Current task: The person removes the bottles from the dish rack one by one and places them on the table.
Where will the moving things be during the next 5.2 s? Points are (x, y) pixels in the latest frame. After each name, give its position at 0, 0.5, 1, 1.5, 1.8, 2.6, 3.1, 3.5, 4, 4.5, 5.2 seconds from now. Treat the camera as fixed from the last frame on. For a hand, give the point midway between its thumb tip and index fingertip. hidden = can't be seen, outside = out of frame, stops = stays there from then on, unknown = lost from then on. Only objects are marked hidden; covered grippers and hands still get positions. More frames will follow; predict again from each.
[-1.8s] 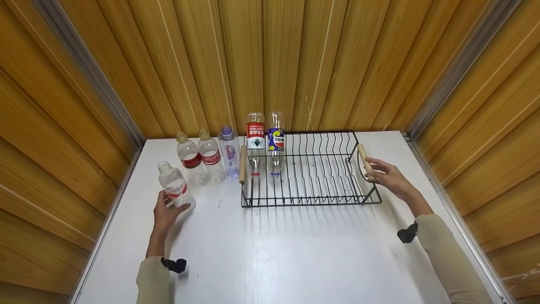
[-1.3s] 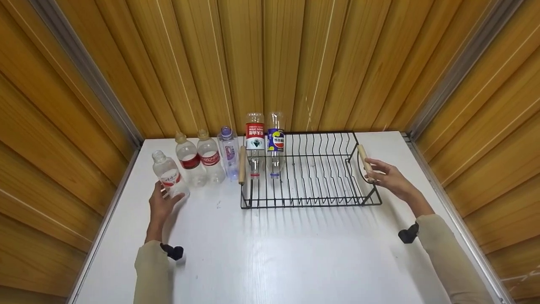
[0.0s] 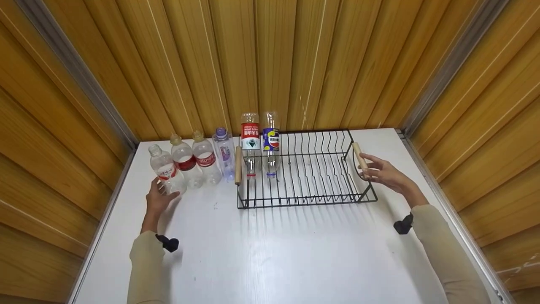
left hand: (173, 187) (164, 200) (186, 204) (217, 189) (233, 184) (244, 181) stops
right hand: (368, 166) (368, 165) (368, 165) (367, 165) (367, 166) (368, 165) (367, 164) (352, 144) (311, 146) (291, 150) (280, 153)

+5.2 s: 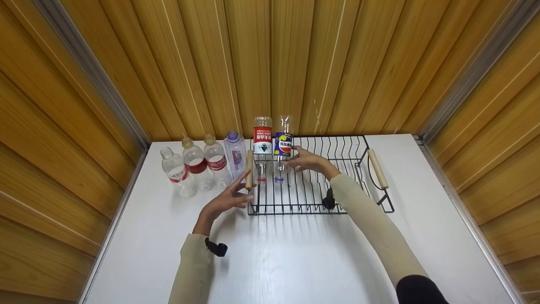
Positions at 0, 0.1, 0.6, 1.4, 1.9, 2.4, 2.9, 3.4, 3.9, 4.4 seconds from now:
Pepsi bottle with blue and yellow label: (283, 149) (283, 149) (284, 148) (300, 144) (318, 146) (320, 150) (302, 172) (303, 186) (310, 182) (307, 186)
right hand: (293, 158) (291, 158) (289, 158) (309, 154) (327, 157) (333, 163) (328, 170) (332, 176) (340, 176) (337, 179)

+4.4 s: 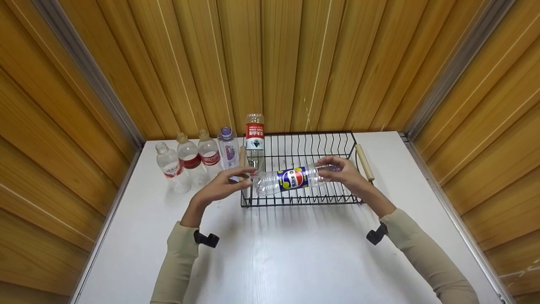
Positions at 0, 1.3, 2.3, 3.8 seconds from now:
Pepsi bottle with blue and yellow label: (296, 178) (286, 185) (268, 176) (218, 161)
left hand: (256, 179) (268, 195) (252, 190) (227, 180)
right hand: (325, 172) (333, 159) (358, 151) (367, 159)

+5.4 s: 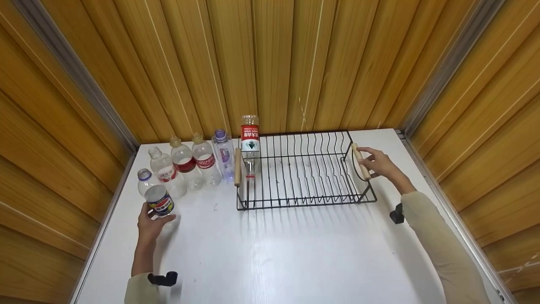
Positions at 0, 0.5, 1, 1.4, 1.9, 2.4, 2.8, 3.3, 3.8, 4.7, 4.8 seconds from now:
Pepsi bottle with blue and yellow label: (157, 198) (151, 193) (147, 183) stops
left hand: (169, 210) (161, 205) (158, 196) (158, 194) (153, 197) (152, 206) (175, 205) (210, 192) (241, 186) stops

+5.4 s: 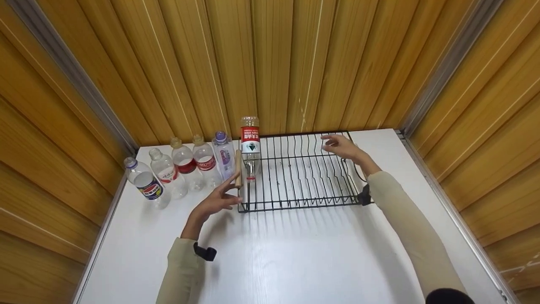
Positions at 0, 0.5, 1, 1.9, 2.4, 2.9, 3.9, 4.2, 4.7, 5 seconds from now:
water bottle with red label and green mountain logo: (250, 149) (250, 149) (250, 149) (250, 147) (255, 145) (267, 144) (288, 155) (281, 161) (280, 170) (280, 178)
right hand: (327, 146) (282, 153) (266, 158) (257, 159) (260, 155) (274, 155) (303, 168) (301, 172) (304, 174) (308, 177)

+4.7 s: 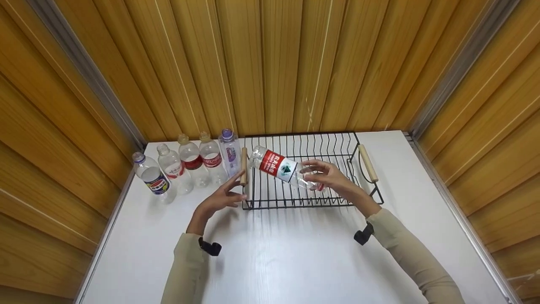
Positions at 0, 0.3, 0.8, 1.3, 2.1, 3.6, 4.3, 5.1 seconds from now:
water bottle with red label and green mountain logo: (285, 170) (285, 178) (288, 185) (285, 188) (289, 192) (246, 180) (229, 181) (201, 189)
left hand: (249, 187) (248, 187) (249, 185) (261, 183) (279, 197) (239, 191) (225, 195) (211, 201)
right hand: (309, 174) (312, 177) (315, 180) (313, 183) (316, 185) (373, 163) stops

